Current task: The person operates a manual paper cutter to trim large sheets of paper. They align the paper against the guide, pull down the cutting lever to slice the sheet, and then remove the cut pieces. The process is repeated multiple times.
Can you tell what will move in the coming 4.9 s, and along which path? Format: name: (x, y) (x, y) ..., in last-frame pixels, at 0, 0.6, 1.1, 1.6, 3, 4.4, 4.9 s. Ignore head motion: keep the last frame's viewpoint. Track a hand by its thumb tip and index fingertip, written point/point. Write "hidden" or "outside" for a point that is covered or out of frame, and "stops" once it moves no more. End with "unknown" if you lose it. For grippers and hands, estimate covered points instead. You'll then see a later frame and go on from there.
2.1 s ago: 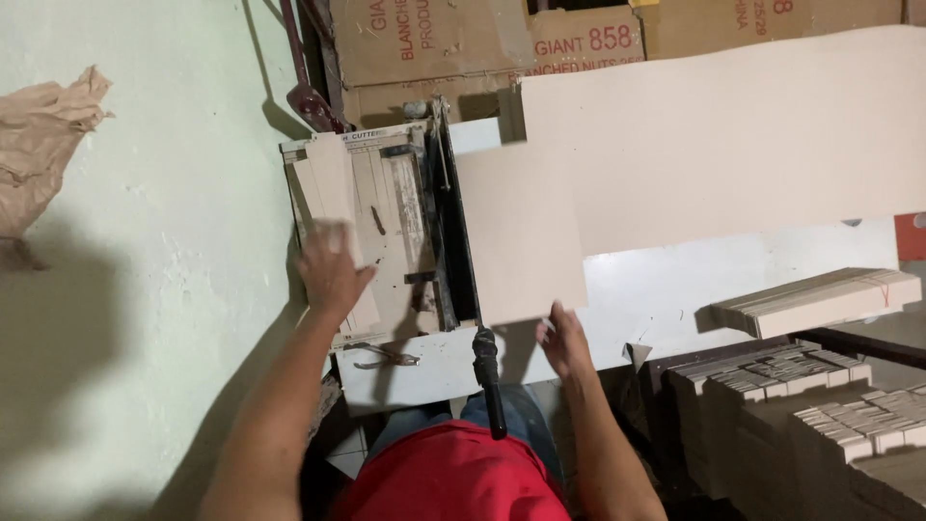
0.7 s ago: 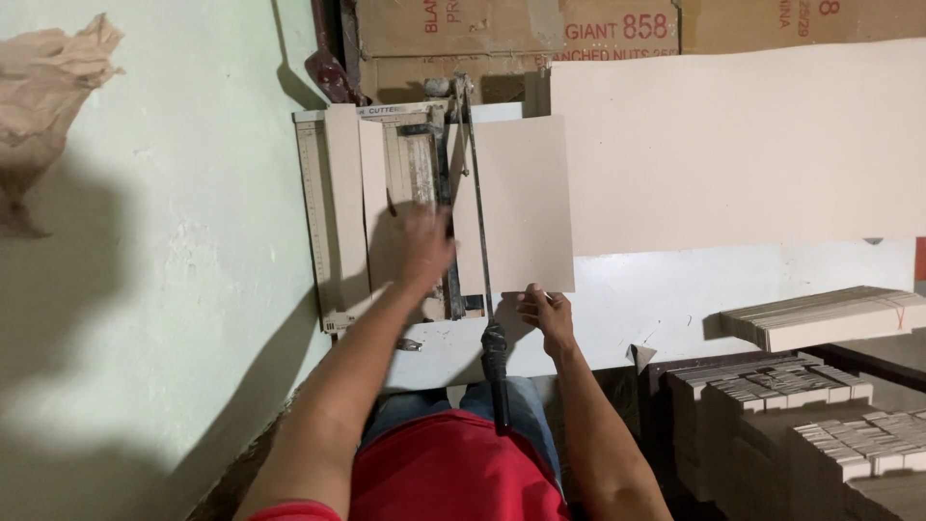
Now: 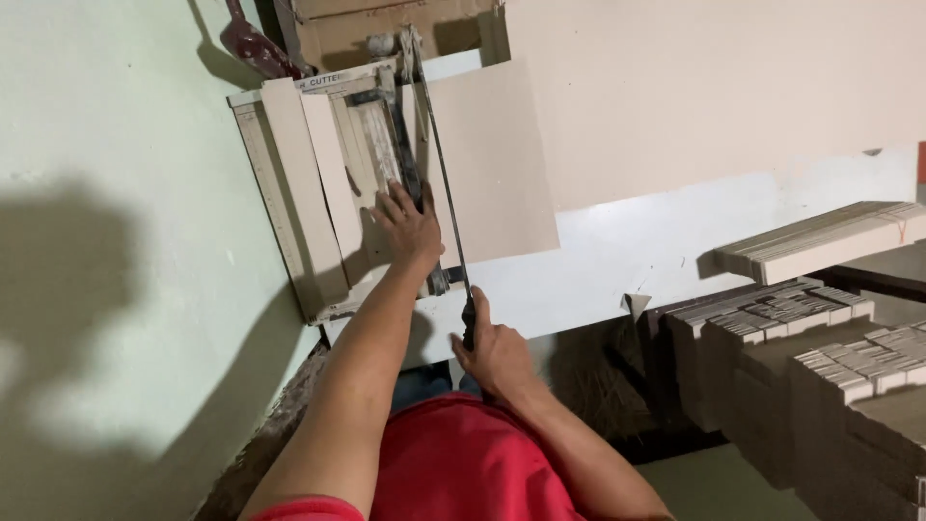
paper cutter lever with black handle: (454, 232) (458, 227) (462, 249) (462, 249) (462, 249) (462, 249) (457, 217)
small beige paper sheet: (486, 164) (499, 159) (495, 166) (473, 172) (476, 161) (456, 172) (474, 166)
beige paper strip: hidden (432, 160) (325, 180) (296, 182) hidden hidden hidden
left hand: (440, 249)/(423, 187) (441, 248)/(431, 186) (387, 264)/(393, 263) (417, 245)/(419, 207) (450, 274)/(448, 264) (440, 238)/(424, 173) (442, 234)/(428, 174)
right hand: (455, 337)/(477, 289) (467, 329)/(482, 287) (521, 254)/(530, 254) (501, 253)/(497, 261) (509, 249)/(532, 237) (484, 276)/(501, 243) (469, 330)/(484, 285)

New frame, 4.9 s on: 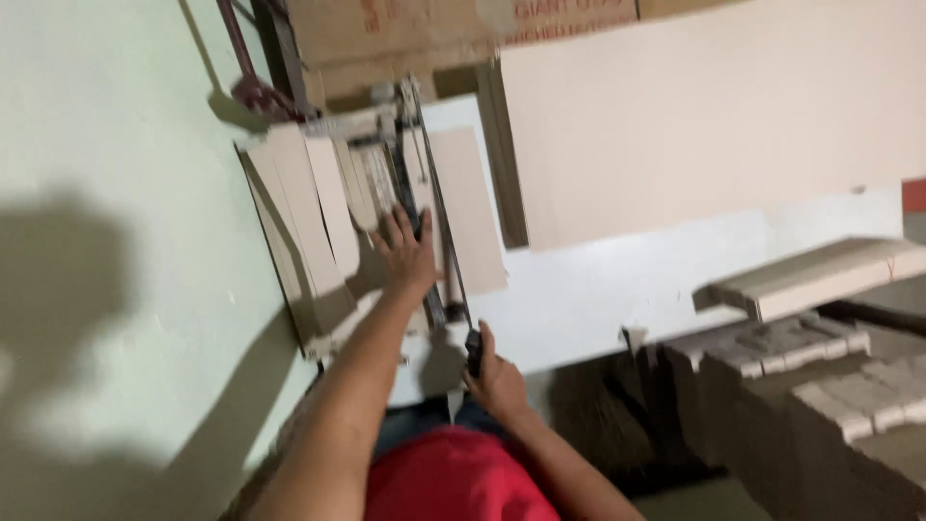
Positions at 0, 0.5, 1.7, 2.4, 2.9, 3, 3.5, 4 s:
paper cutter lever with black handle: (453, 260) (459, 291) (459, 291) (452, 261) (457, 294) stops
small beige paper sheet: (469, 211) (463, 210) (443, 216) (455, 211) (456, 211) (454, 210) (446, 227) (428, 220)
beige paper strip: (427, 203) (349, 233) hidden hidden hidden hidden hidden hidden
beige paper strip: hidden hidden hidden (425, 207) (379, 233) (329, 238) (291, 234) hidden
left hand: (438, 277)/(425, 219) (419, 324)/(421, 316) (438, 286)/(415, 226) (437, 283)/(423, 222) (428, 327)/(427, 328) (390, 324)/(394, 322) (369, 305)/(370, 286) (401, 302)/(402, 281)
right hand: (466, 373)/(480, 327) (471, 296)/(500, 254) (457, 352)/(488, 297) (472, 367)/(481, 324) (471, 282)/(484, 274) (467, 282)/(487, 267) (468, 289)/(466, 273) (445, 261)/(446, 243)

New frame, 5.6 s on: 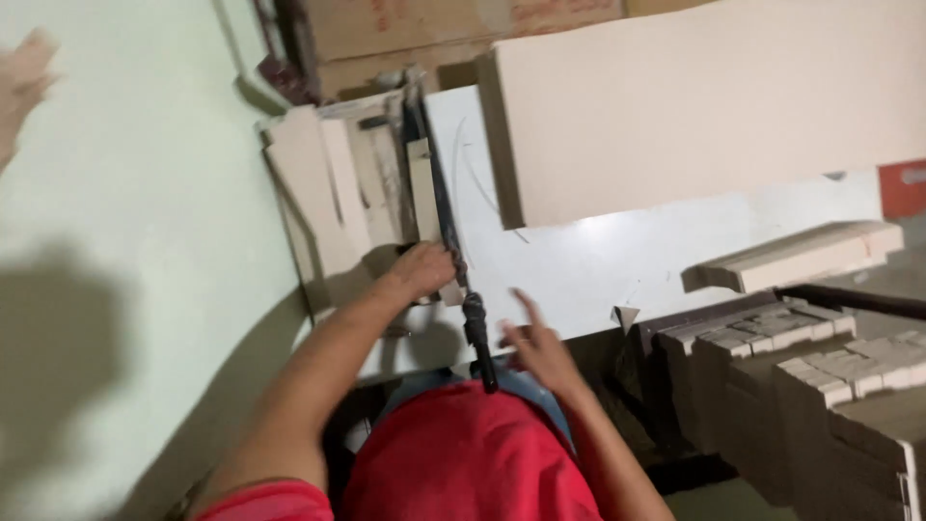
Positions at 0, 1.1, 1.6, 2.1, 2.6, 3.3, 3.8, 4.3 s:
large beige paper sheet: (712, 106) (712, 106) (712, 106) (712, 106) (738, 106) (686, 179) (649, 150) (626, 156)
left hand: (447, 275)/(443, 277) (333, 204)/(287, 201) (337, 202)/(291, 199) (542, 238)/(534, 203) (472, 308)/(451, 278) (393, 366)/(387, 344) (431, 280)/(427, 257) (439, 254)/(422, 196)
right hand: (500, 333)/(512, 298) (570, 396)/(583, 388) (567, 451)/(577, 442) (589, 300)/(592, 296) (611, 204)/(605, 214) (537, 285)/(542, 293) (514, 260)/(511, 267) (515, 261)/(509, 271)

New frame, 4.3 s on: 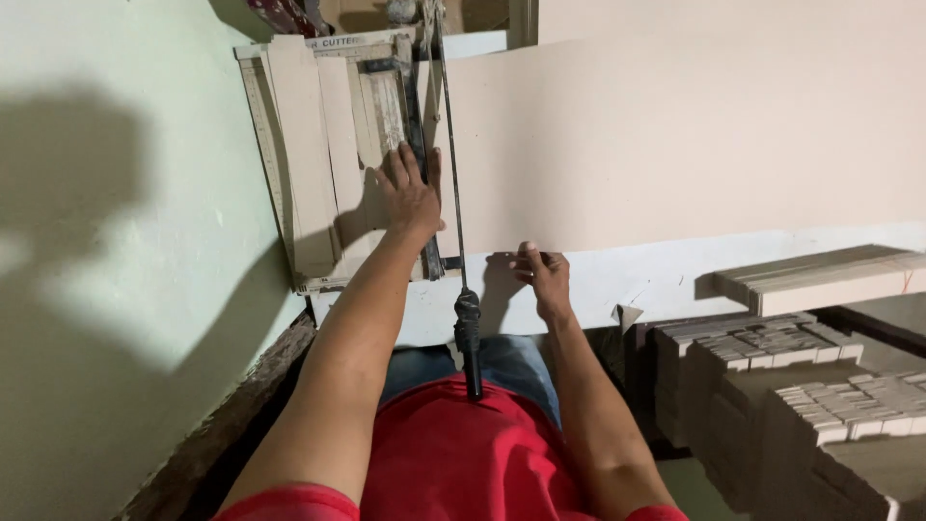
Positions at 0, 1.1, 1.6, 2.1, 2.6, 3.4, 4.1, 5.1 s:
paper cutter lever with black handle: (460, 239) (447, 210) (460, 243) (460, 243) (460, 243) (453, 206) (455, 244) (455, 244)
large beige paper sheet: (680, 137) (652, 154) (685, 160) (674, 174) (674, 144) (701, 148) (701, 148) (681, 152)
beige paper strip: hidden (430, 155) (425, 167) (295, 147) hidden hidden hidden hidden
beige paper strip: hidden hidden hidden hidden hidden (434, 146) (392, 163) hidden
left hand: (444, 224)/(432, 154) (427, 224)/(426, 153) (438, 245)/(438, 239) (335, 228)/(333, 226) (443, 236)/(429, 166) (430, 229)/(428, 164) (423, 252)/(416, 254) (430, 206)/(415, 144)
right hand: (527, 243)/(519, 251) (449, 321)/(467, 282) (499, 284)/(504, 279) (542, 262)/(543, 270) (512, 235)/(504, 256) (456, 323)/(472, 281) (524, 264)/(530, 268) (518, 243)/(519, 247)

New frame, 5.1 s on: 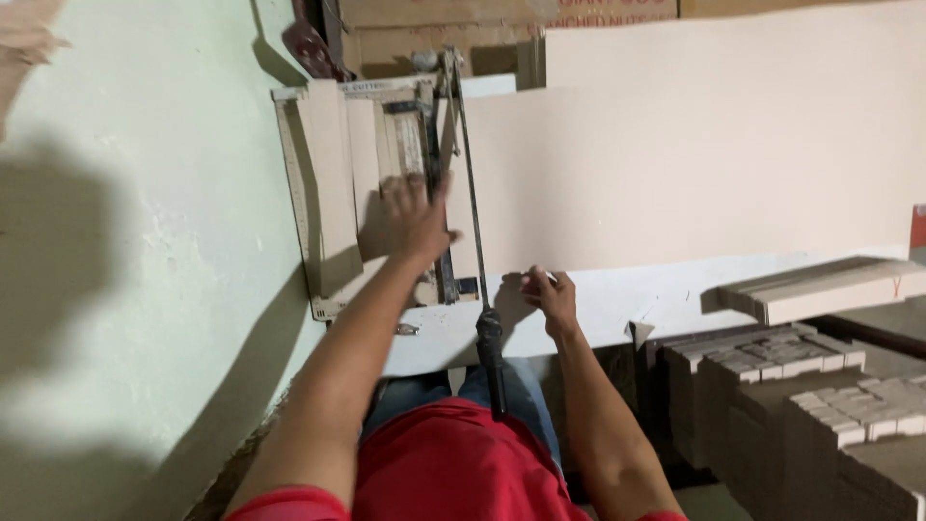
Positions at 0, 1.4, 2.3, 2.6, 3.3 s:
paper cutter lever with black handle: (480, 263) (480, 263) (480, 263) (470, 231) (482, 263)
large beige paper sheet: (680, 177) (708, 174) (685, 185) (689, 181) (695, 177)
beige paper strip: hidden hidden hidden (454, 183) (380, 185)
left hand: (456, 230)/(442, 174) (382, 260)/(382, 263) (454, 262)/(437, 204) (455, 259)/(451, 196) (423, 263)/(420, 269)
right hand: (536, 264)/(535, 269) (573, 263)/(574, 274) (486, 304)/(502, 288) (479, 340)/(490, 300) (570, 259)/(577, 271)

